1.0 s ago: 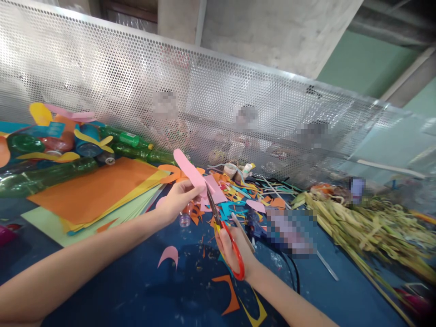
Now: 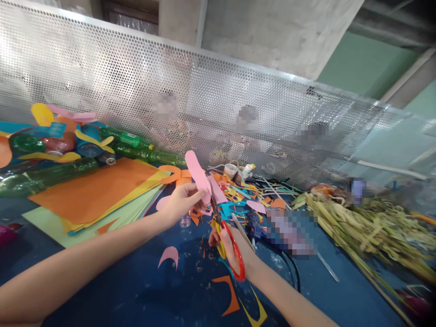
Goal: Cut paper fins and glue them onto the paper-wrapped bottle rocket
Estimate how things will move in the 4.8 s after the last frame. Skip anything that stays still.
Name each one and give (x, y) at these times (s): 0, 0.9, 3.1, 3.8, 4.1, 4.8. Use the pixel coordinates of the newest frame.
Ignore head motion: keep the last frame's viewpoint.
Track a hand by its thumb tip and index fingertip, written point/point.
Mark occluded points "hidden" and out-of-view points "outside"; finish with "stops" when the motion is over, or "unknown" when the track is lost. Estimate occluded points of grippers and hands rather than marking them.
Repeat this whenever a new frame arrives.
pink paper fin strip: (198, 176) (201, 177) (202, 180) (203, 182) (201, 180) (205, 185)

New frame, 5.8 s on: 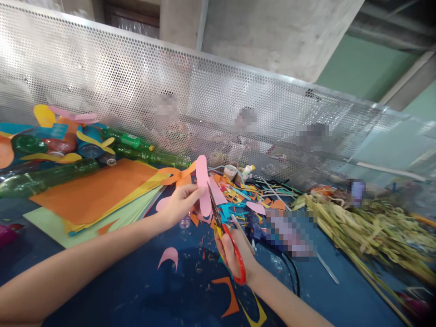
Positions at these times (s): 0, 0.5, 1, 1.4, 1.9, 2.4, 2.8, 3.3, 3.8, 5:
pink paper fin strip: (204, 185) (204, 185) (202, 185) (203, 188) (207, 193) (207, 193) (208, 193) (211, 199) stops
left hand: (208, 189)/(207, 202) (206, 186)/(202, 200) (205, 185)/(203, 196) (206, 188)/(203, 198) (209, 193)/(206, 205) (209, 192)/(205, 206) (211, 192)/(206, 206) (214, 198)/(210, 214) (214, 199)/(209, 218) (211, 195)/(210, 212)

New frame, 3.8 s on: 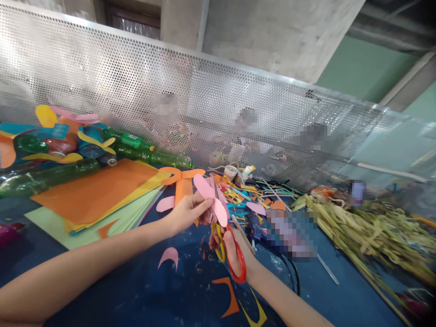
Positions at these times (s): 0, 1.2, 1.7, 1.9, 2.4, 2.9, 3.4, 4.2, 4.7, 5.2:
pink paper fin strip: (212, 200) (210, 200) (208, 200) (206, 200) (205, 200) (204, 200) (211, 205) (212, 207) (210, 207) (208, 208)
left hand: (214, 199)/(209, 219) (211, 196)/(211, 212) (210, 192)/(207, 206) (209, 191)/(205, 204) (207, 189)/(204, 201) (207, 190)/(208, 198) (211, 197)/(209, 209) (212, 198)/(210, 210) (212, 197)/(209, 209) (206, 188)/(205, 198)
right hand: (223, 228)/(217, 247) (220, 233)/(209, 242) unknown

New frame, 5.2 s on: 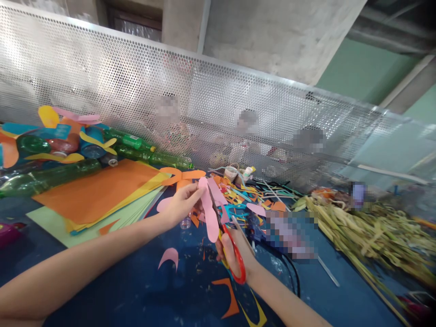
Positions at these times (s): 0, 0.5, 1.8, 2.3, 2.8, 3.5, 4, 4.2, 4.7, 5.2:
pink paper fin strip: (208, 209) (211, 214) (214, 213) (213, 213) (209, 211) (209, 214) (194, 224) (187, 252) (186, 256) (192, 270)
red and yellow scissors: (222, 229) (223, 230) (227, 230) (227, 230) (226, 216) (219, 228) (216, 218) stops
left hand: (207, 188)/(206, 198) (210, 193)/(208, 204) (210, 194)/(209, 204) (209, 194)/(209, 204) (208, 194)/(209, 201) (206, 205)/(206, 198) (195, 197)/(196, 201) (180, 204)/(185, 202) (184, 225)/(193, 212) (184, 228)/(194, 215)
right hand: (220, 232)/(219, 250) (221, 232)/(209, 243) (219, 232)/(222, 254) (220, 229)/(222, 253) (220, 217)/(221, 232) (220, 221)/(217, 214) (206, 234)/(205, 234) (202, 243)/(196, 245) (193, 272)/(193, 256) (247, 241)/(248, 236)

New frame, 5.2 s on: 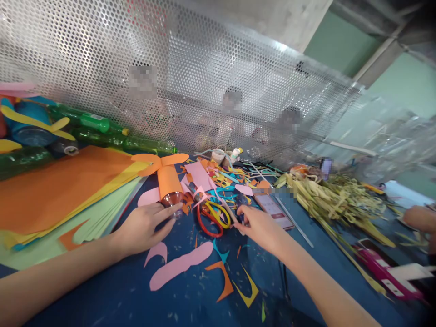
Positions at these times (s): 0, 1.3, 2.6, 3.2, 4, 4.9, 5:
blue hot glue gun: (245, 214) (247, 215) (246, 204) (217, 242) (209, 255) (209, 257) (209, 258)
orange paper-wrapped bottle rocket: (170, 184) (170, 184) (175, 183) (182, 186) stops
left hand: (170, 220)/(181, 205) (173, 221)/(185, 202) (176, 217)/(186, 205) (180, 221)/(190, 207) (179, 217)/(189, 204) stops
right hand: (237, 222)/(238, 218) (253, 223)/(249, 214) (247, 216)/(247, 210) (210, 247)/(208, 235) (204, 254)/(210, 257) stops

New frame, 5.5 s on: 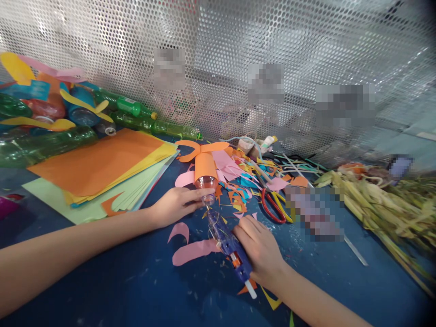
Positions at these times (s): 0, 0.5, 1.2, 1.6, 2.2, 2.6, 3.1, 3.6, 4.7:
blue hot glue gun: (232, 248) (235, 248) (238, 249) (238, 248) (233, 248) (230, 250) (238, 249) (252, 249) (249, 257)
left hand: (203, 203)/(213, 191) (202, 203)/(212, 191) (202, 202)/(212, 189) (203, 201)/(212, 189) (202, 202)/(212, 188) (201, 204)/(213, 191) (201, 204)/(214, 192) (205, 240)/(220, 197) (197, 255)/(218, 197)
right hand: (229, 242)/(235, 247) (233, 241)/(238, 245) (235, 242)/(242, 247) (238, 240)/(243, 248) (234, 243)/(239, 249) (230, 245)/(235, 248) (236, 242)/(244, 251) (245, 255)/(247, 266) (239, 262)/(248, 275)

